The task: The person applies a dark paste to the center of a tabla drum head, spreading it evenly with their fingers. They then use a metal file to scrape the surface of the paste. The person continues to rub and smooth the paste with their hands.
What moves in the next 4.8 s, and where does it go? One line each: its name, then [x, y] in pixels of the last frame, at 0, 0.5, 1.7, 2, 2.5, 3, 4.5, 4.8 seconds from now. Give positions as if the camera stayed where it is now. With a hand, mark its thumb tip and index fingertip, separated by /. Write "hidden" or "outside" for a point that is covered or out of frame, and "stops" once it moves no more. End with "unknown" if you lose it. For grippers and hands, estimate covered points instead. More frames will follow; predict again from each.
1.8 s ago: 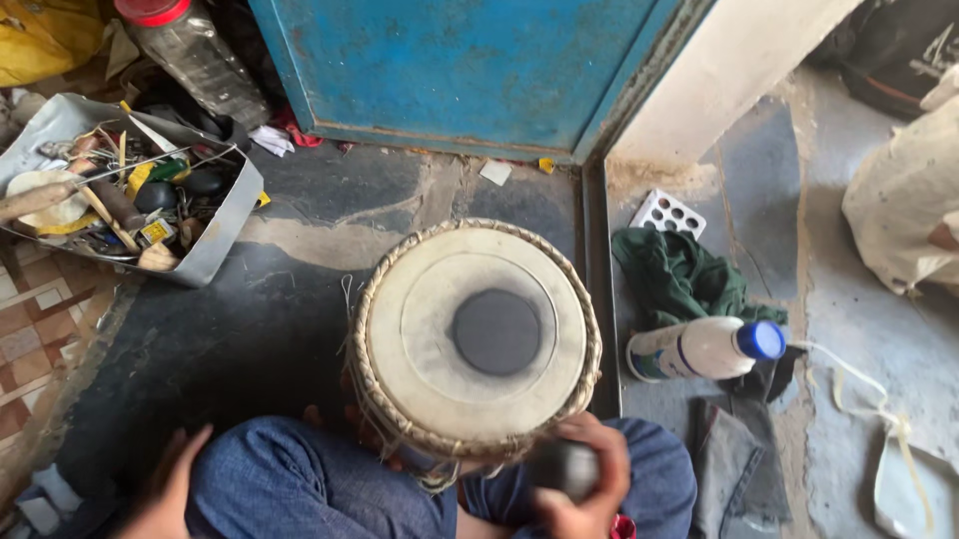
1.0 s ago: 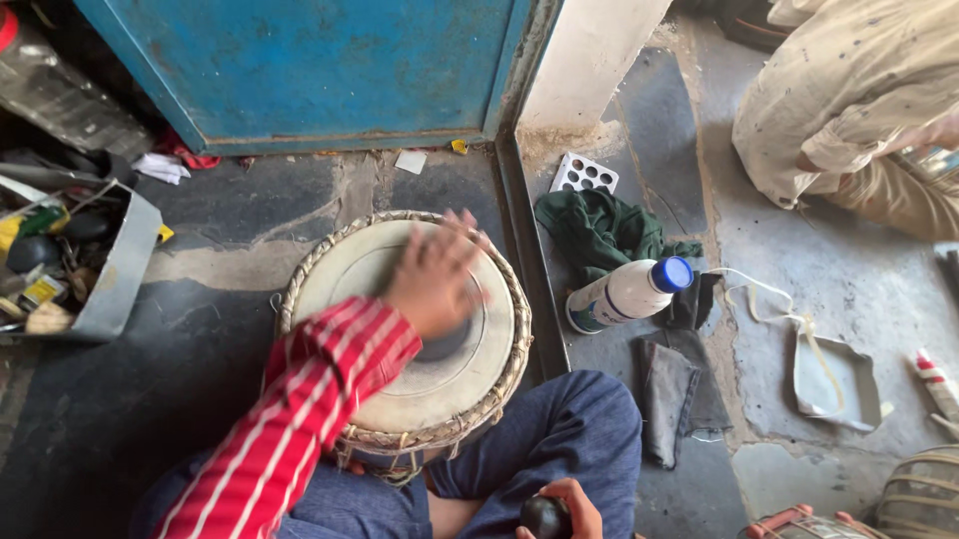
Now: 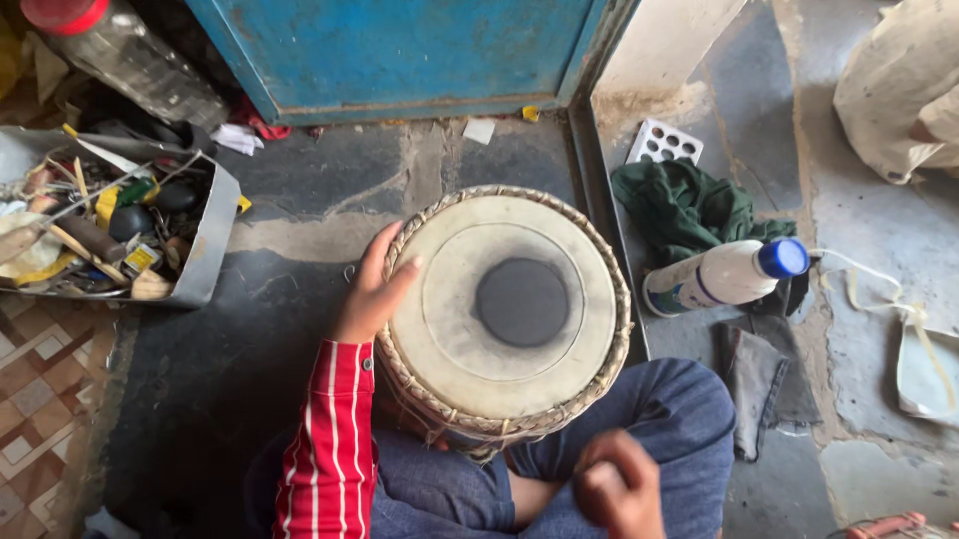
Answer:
tabla drum with black center: [501, 314] [509, 317] [509, 317] [513, 322] [524, 321] stops
round black polishing stone: [596, 491] hidden hidden hidden hidden hidden hidden [570, 229]
left hand: [413, 259]/[402, 225] [437, 268]/[404, 230] [424, 261]/[407, 220] [436, 262]/[403, 235] [452, 261]/[415, 230] [456, 263]/[414, 227] [472, 270]/[417, 217] [482, 271]/[423, 216]
right hand: [598, 458]/[598, 440] [507, 279]/[523, 260] [520, 349]/[525, 323] [508, 394]/[506, 364] [533, 306]/[540, 278] [513, 334]/[513, 303] [521, 315]/[523, 280] [533, 291]/[536, 255]

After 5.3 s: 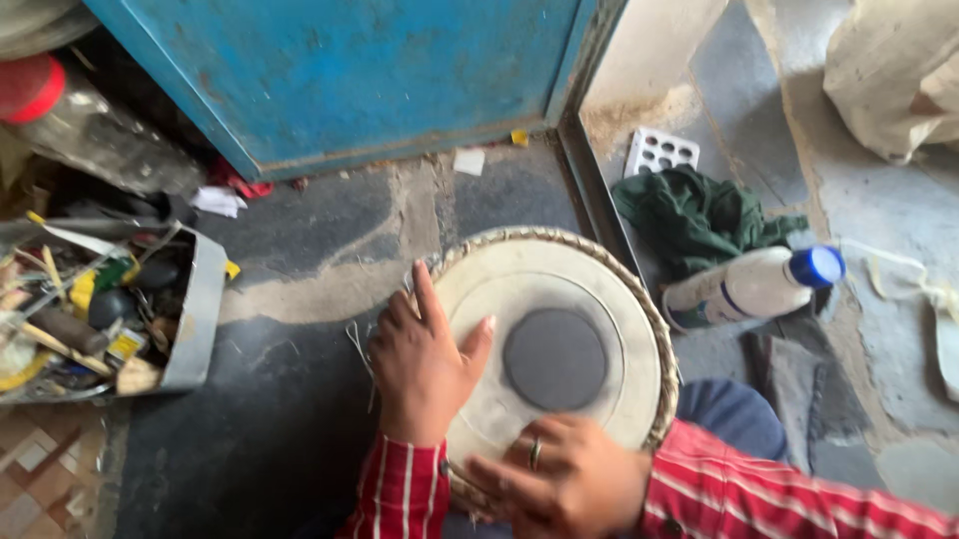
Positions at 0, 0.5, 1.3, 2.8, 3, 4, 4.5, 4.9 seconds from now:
tabla drum with black center: [539, 367] [539, 367] [544, 367] [498, 345] [483, 339] [497, 337] [480, 322] [478, 339]
left hand: [485, 322]/[410, 265] [480, 317]/[407, 272] [460, 326]/[403, 283] [516, 260]/[505, 273] [582, 316]/[563, 318] [523, 259]/[509, 265] [526, 259]/[510, 262] [496, 239]/[482, 245]
right hand: [527, 453]/[504, 414] [543, 336]/[534, 292] [530, 429]/[502, 384] [611, 348]/[652, 295] [608, 345]/[652, 298] [611, 339]/[647, 304] [608, 332]/[651, 295] [603, 342]/[640, 296]

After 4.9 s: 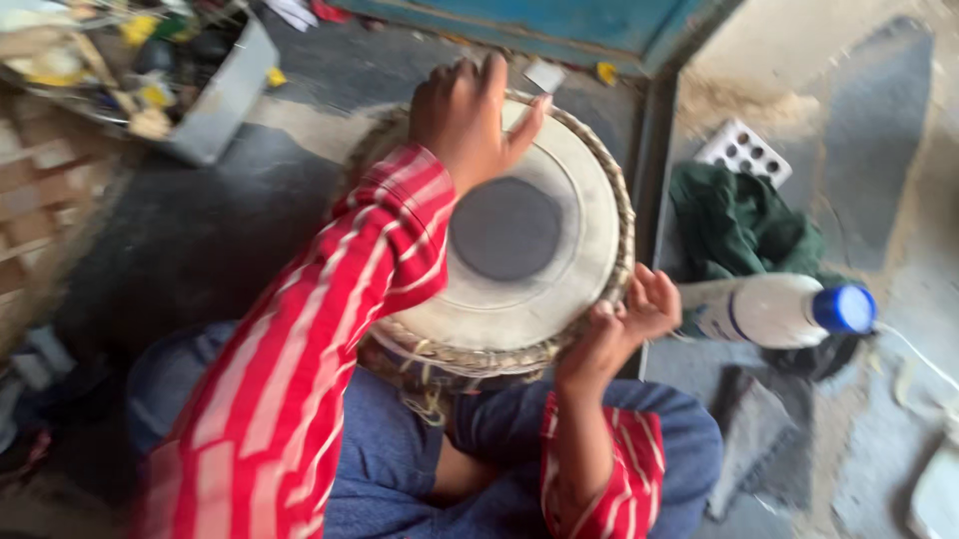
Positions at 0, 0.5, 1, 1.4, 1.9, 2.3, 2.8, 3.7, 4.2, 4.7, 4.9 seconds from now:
tabla drum with black center: [487, 247] [482, 259] [509, 251] [478, 268] [481, 261] [485, 262] [486, 257] [466, 254] [477, 247] [434, 256] [434, 256]
left hand: [545, 147]/[529, 150] [591, 273]/[579, 261] [582, 163]/[567, 157] [570, 192]/[554, 184] [574, 279]/[564, 262] [558, 215]/[544, 200] [556, 182]/[541, 167] [546, 194]/[533, 176] [560, 240]/[547, 220] [495, 491]/[499, 465] [492, 501]/[510, 467]
right hand: [604, 301]/[663, 274] [591, 317]/[629, 285] [634, 285]/[636, 237] [618, 255]/[614, 210] [622, 275]/[623, 213] [619, 283]/[634, 215] [625, 268]/[681, 233] [606, 275]/[641, 231] [612, 267]/[635, 216] [628, 352]/[645, 321] [720, 433]/[737, 434]

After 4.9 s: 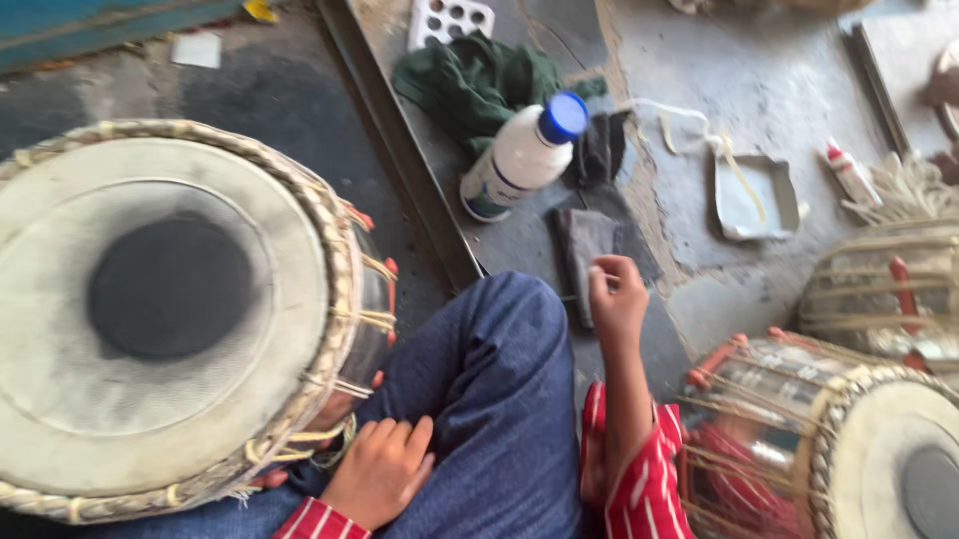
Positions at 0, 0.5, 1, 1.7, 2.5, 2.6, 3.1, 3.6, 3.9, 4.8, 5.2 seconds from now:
dark grey cloth wrapper: [593, 247] [596, 240] [569, 259] stops
left hand: [433, 464]/[428, 426] [426, 445]/[421, 417] [425, 452]/[420, 420] [425, 455]/[418, 421] [413, 452]/[412, 422] stops
right hand: [567, 266]/[579, 257] [566, 294]/[571, 277] [570, 291]/[592, 252] [568, 282]/[599, 251] [556, 298]/[592, 264] [553, 298]/[587, 258] [564, 294]/[592, 255] [565, 305]/[578, 270] [560, 310]/[574, 274] [570, 317]/[566, 283] [576, 316]/[577, 275]

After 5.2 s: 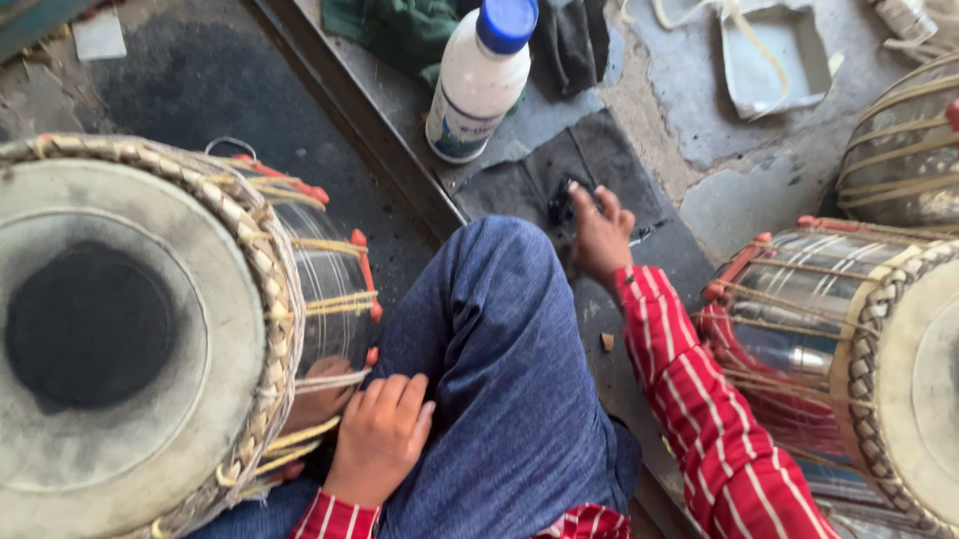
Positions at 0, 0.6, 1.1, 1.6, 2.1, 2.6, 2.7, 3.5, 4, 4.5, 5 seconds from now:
dark grey cloth wrapper: [557, 180] [557, 180] [557, 180] [557, 180] [557, 180] [554, 183] [562, 201] [569, 200] [569, 200] [567, 214] [571, 221]
right hand: [583, 240]/[577, 196] [587, 246]/[572, 201] [580, 222]/[568, 183] [593, 229]/[570, 194] [595, 214]/[567, 192] [595, 230]/[564, 196] [593, 232]/[564, 207] [597, 259]/[578, 227] [610, 244]/[589, 201] [607, 241]/[582, 211] [614, 218]/[602, 185]

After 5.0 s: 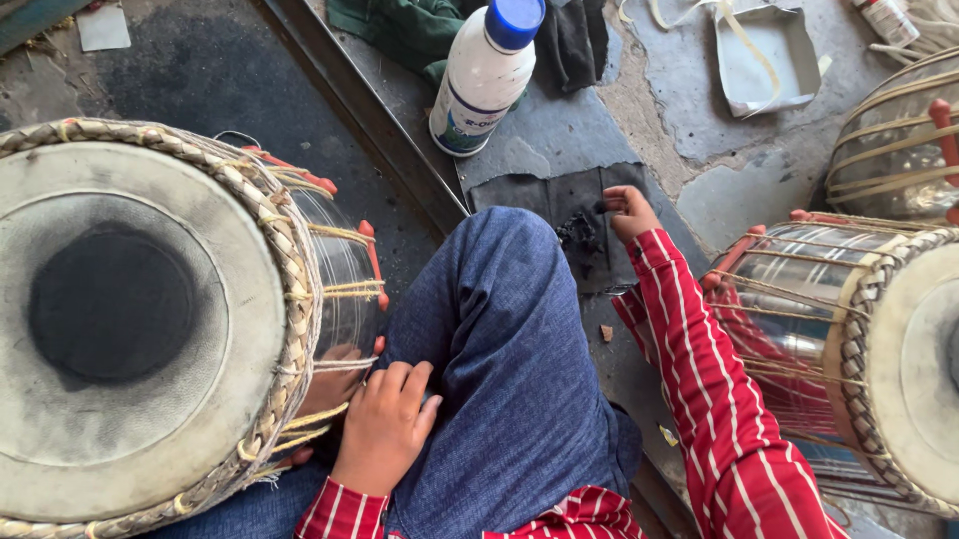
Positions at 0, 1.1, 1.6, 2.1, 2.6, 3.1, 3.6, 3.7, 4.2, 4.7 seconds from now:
tabla drum with black center: [153, 323] [153, 323] [153, 323] [218, 290] [311, 308] stops
dark grey cloth wrapper: [569, 217] [582, 222] [583, 206] [481, 201] stops
small lump of black paste: hidden hidden hidden [561, 173] [229, 311] [243, 307] [242, 293] [250, 294] [294, 292] [255, 305]
left hand: [438, 399]/[427, 367] [446, 402]/[433, 365] [443, 394]/[431, 364] outside [75, 271]/[24, 281] [78, 276]/[25, 293] [83, 273]/[31, 293] [83, 273]/[31, 293] [74, 274]/[9, 287] [80, 271]/[16, 280]
right hand: [612, 214]/[600, 181] [637, 180]/[634, 170] [594, 259]/[595, 244] [538, 237]/[562, 179] [313, 423]/[243, 271] [310, 432]/[243, 298] [308, 437]/[271, 298] [314, 440]/[271, 303] [361, 357]/[288, 321] [289, 448]/[275, 293]

